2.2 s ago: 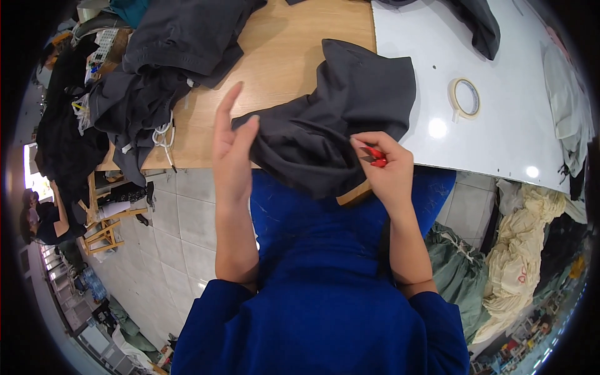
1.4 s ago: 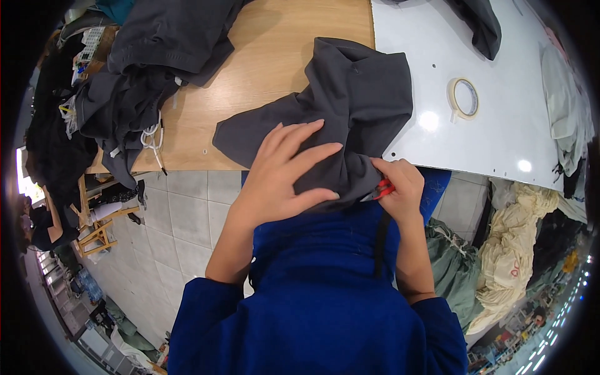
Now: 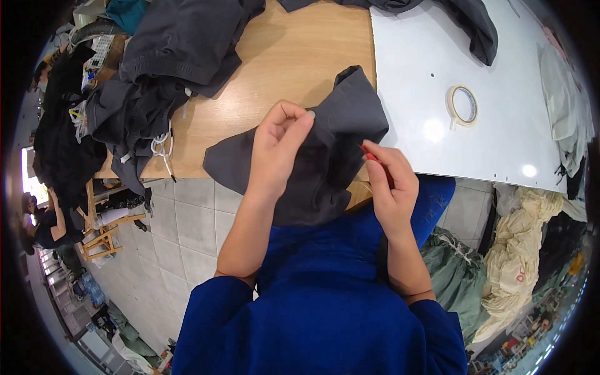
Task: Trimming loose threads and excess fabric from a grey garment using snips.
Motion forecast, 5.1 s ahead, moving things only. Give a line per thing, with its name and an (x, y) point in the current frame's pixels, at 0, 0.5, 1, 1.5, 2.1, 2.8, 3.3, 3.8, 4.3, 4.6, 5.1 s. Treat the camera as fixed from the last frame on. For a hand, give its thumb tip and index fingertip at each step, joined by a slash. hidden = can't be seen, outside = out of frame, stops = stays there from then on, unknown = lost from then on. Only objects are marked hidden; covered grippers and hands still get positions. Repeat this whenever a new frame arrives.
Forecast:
grey shorts: (319, 157) (326, 167) (335, 168) (333, 171) (334, 174) (319, 150) (317, 150) (317, 150) (316, 151) (317, 152) (328, 154)
red thread snips: (369, 155) (376, 168) (373, 172) (374, 170) (379, 175) (375, 181) (371, 183) (377, 185) (374, 184) (374, 185) (438, 179)
left hand: (308, 117)/(306, 115) (324, 155)/(272, 98) (327, 158)/(273, 102) (327, 162)/(278, 105) (331, 164)/(283, 107) (332, 165)/(286, 107) (333, 164)/(289, 108) (333, 166)/(291, 108) (335, 170)/(291, 110) (338, 171)/(294, 111) (342, 178)/(325, 124)
right hand: (365, 167)/(368, 146) (365, 177)/(376, 152) (365, 181)/(378, 156) (366, 179)/(378, 157) (371, 180)/(383, 159) (369, 191)/(380, 169) (368, 192)/(376, 173) (371, 193)/(381, 175) (369, 194)/(377, 174) (370, 192)/(378, 175) (405, 158)/(401, 153)

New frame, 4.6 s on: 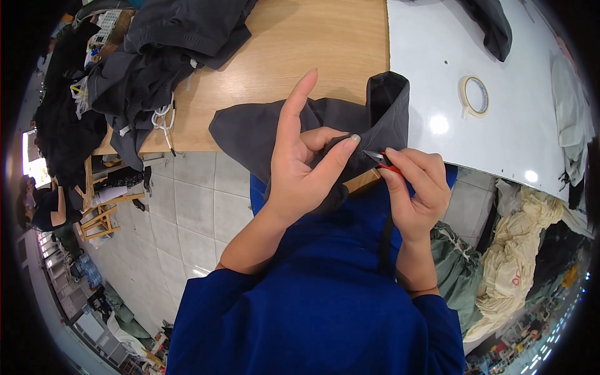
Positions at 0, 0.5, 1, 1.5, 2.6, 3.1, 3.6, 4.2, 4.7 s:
grey shorts: (328, 122) (339, 126) (329, 126) (334, 113) (335, 122) stops
red thread snips: (385, 162) (451, 161) (436, 158) (429, 176) (399, 157) (401, 159) (402, 154) (403, 160) (410, 166)
left hand: (349, 143)/(306, 78) (353, 153)/(338, 94) (354, 159)/(354, 154) (339, 123)/(310, 85) (357, 141)/(303, 82) (361, 145)/(295, 82) (364, 148)/(293, 84) (368, 155)/(297, 89) (362, 150)/(292, 84)
right hand: (380, 170)/(391, 151) (418, 137)/(414, 132) (400, 135)/(395, 130) (391, 163)/(405, 130) (381, 163)/(396, 133) (384, 165)/(399, 134) (386, 162)/(400, 133) (387, 164)/(403, 132) (393, 168)/(409, 142)

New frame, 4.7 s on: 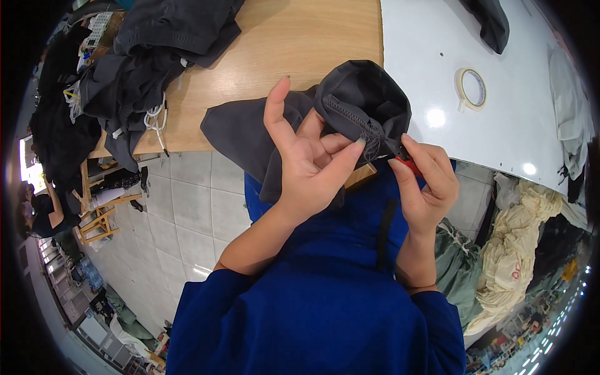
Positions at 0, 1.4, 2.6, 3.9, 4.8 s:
grey shorts: (326, 120) (328, 122) (334, 119) (324, 125) (302, 138)
red thread snips: (405, 161) (392, 157) (391, 158) (402, 150) (436, 146)
left hand: (355, 146)/(280, 80) (361, 150)/(286, 81) (365, 162)/(280, 87) (352, 152)/(307, 90) (388, 164)/(390, 116)
right hand: (388, 164)/(404, 137) (379, 163)/(395, 139) (379, 163)/(396, 139) (387, 136)/(386, 112) (416, 129)/(403, 108)

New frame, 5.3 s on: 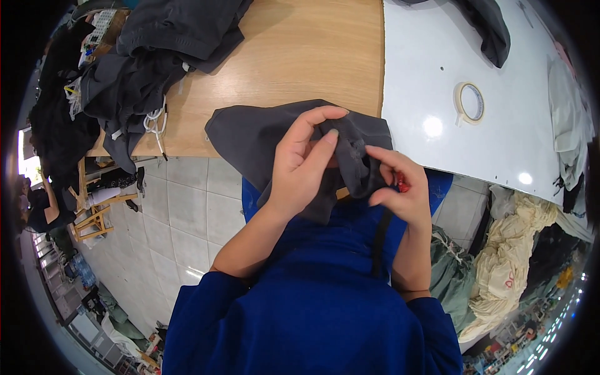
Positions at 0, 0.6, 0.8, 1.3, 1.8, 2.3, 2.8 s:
grey shorts: (314, 150) (330, 151) (321, 141) (272, 110) (285, 103) (286, 96) (292, 107)
red thread snips: (400, 181) (439, 160) (460, 169) (393, 133) (401, 145) (369, 145) (372, 151)
left hand: (334, 135)/(339, 106) (295, 112)/(301, 108) (204, 102)/(203, 91) (178, 60)/(180, 71) (238, 90)/(247, 88) (305, 107)/(309, 110) (314, 122)/(320, 141)
right hand: (369, 186)/(369, 150) (434, 149)/(427, 133) (457, 151)/(453, 127) (373, 129)/(367, 96) (389, 133)/(377, 120) (353, 141)/(346, 126) (363, 158)/(382, 117)

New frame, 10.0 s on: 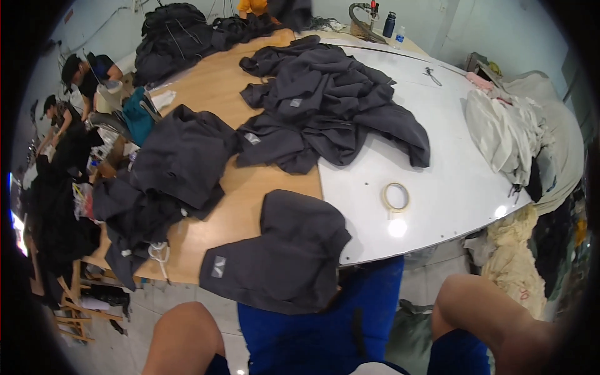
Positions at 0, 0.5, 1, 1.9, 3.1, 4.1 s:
red thread snips: hidden hidden (473, 240) (368, 267) (335, 279) (326, 282)

